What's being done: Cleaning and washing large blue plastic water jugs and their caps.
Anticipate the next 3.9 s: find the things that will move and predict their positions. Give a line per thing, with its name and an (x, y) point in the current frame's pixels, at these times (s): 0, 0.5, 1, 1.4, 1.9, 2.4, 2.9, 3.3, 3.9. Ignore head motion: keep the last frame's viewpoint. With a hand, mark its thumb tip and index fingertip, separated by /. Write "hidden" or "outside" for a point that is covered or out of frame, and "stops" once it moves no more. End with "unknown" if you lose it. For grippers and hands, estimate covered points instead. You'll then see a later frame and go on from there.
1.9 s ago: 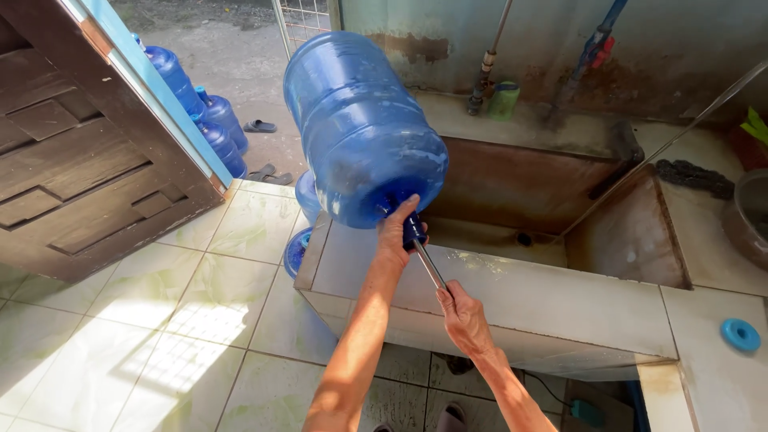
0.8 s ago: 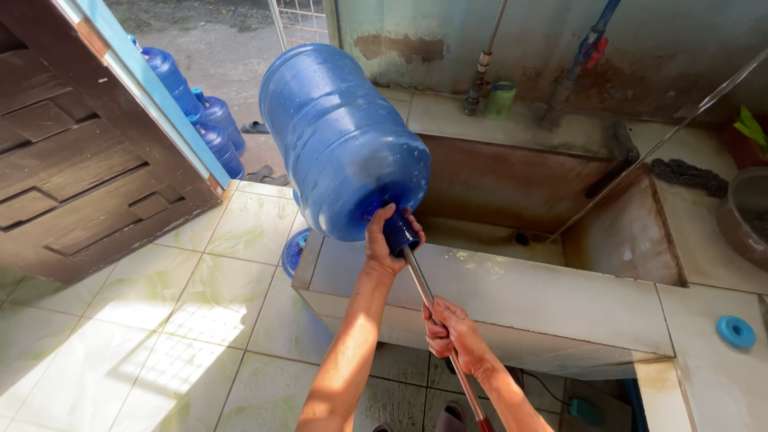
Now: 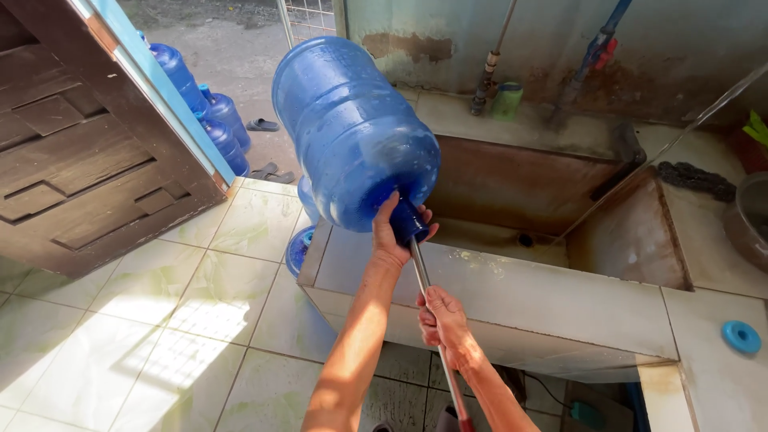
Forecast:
large blue water jug: (355, 136) (384, 127) (395, 132) (361, 136) (365, 127) (506, 151) (563, 189) (536, 202) (504, 201)
long metal bottle brush with red grip: (428, 300) (427, 309) (468, 281) (447, 286) (449, 297) (686, 341) outside outside (715, 146)
left hand: (394, 194)/(415, 196) (407, 205)/(419, 210) (432, 200)/(435, 209) (409, 196)/(419, 203) (424, 201)/(425, 204) (563, 166)/(563, 170) (583, 178)/(588, 183) (542, 172)/(562, 178) (501, 179)/(521, 185)
right hand: (432, 288)/(423, 305) (437, 299)/(424, 317) (473, 298)/(477, 305) (455, 302)/(452, 315) (457, 312)/(453, 326) (672, 337)/(684, 333) outside (718, 212)/(723, 212) (635, 154)/(633, 151)

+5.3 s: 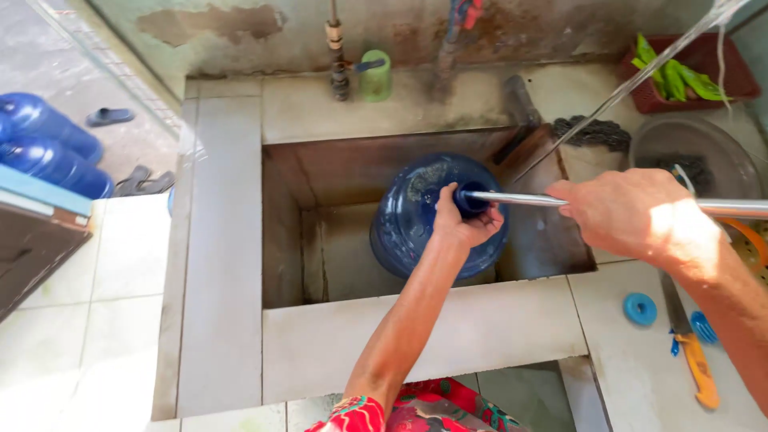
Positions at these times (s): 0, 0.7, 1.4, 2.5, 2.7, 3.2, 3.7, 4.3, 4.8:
large blue water jug: (437, 218) (350, 227) (359, 238) (354, 233) (353, 229) (352, 242) (356, 231) (354, 243) (349, 240)
long metal bottle brush with red grip: (600, 204) (500, 188) (535, 218) (534, 255) (533, 224) (517, 294) (432, 223) (509, 299) (417, 236)
left hand: (451, 186)/(483, 196) (349, 220)/(332, 200) (368, 225)/(356, 187) (404, 222)/(397, 198) (399, 210)/(392, 199) (401, 227)/(395, 212) (416, 226)/(406, 211) (406, 226)/(404, 213) (397, 231)/(390, 215)
right hand: (568, 215)/(555, 201) (412, 206)/(414, 201) (451, 219)/(455, 211) (403, 226)/(420, 213) (404, 224)/(406, 212) (404, 239)/(399, 226) (425, 229)/(420, 218) (403, 232)/(414, 229) (397, 238)/(390, 230)

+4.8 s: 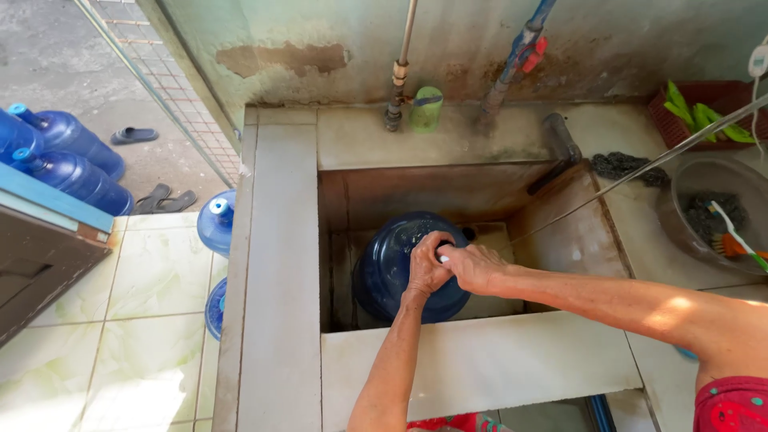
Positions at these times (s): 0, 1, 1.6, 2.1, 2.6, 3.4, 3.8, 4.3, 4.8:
large blue water jug: (409, 266) (434, 275) (452, 290) (450, 288) (457, 278) (449, 273) (440, 270) (420, 262) (416, 250)
long metal bottle brush with red grip: (462, 264) (691, 369) outside outside outside stops
orange-handled scrub brush: (739, 248) (739, 248) (739, 248) (739, 248) (742, 254) (704, 206) (681, 203) stops
steel wool scrubber: (714, 216) (714, 216) (714, 216) (714, 216) (714, 216) (714, 216) (677, 211) (725, 205) outside
left hand: (458, 259)/(451, 243) (436, 250)/(431, 231) (439, 261)/(422, 239) (435, 259)/(418, 242) (436, 254)/(418, 238) (427, 251)/(406, 240) (422, 253)/(400, 238) (411, 251)/(396, 231) (406, 249)/(396, 225)
right hand: (455, 265)/(447, 258) (566, 237)/(569, 212) outside outside outside (726, 199)/(727, 194) (693, 218)/(688, 203) unknown

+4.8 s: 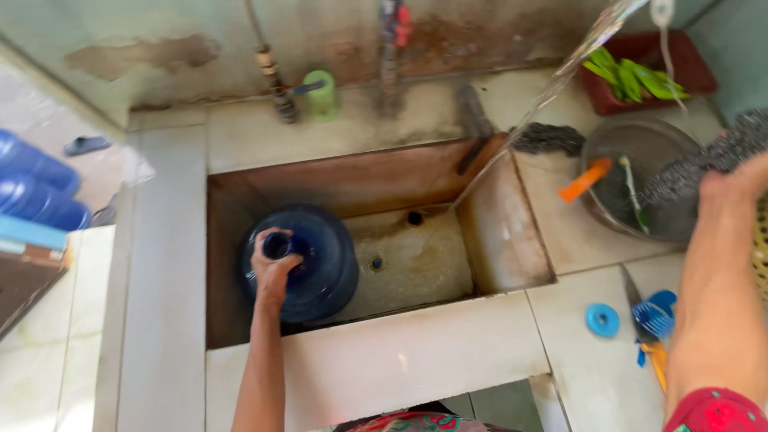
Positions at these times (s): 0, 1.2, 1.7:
large blue water jug: (298, 262) (359, 271) (359, 271)
orange-handled scrub brush: (586, 179) (619, 185) (644, 193)
steel wool scrubber: (708, 162) (683, 183) (728, 178)
left hand: (299, 259)/(285, 234) (611, 215)/(614, 186) (652, 209)/(651, 189)
right hand: outside (697, 180)/(692, 168) (748, 169)/(724, 163)

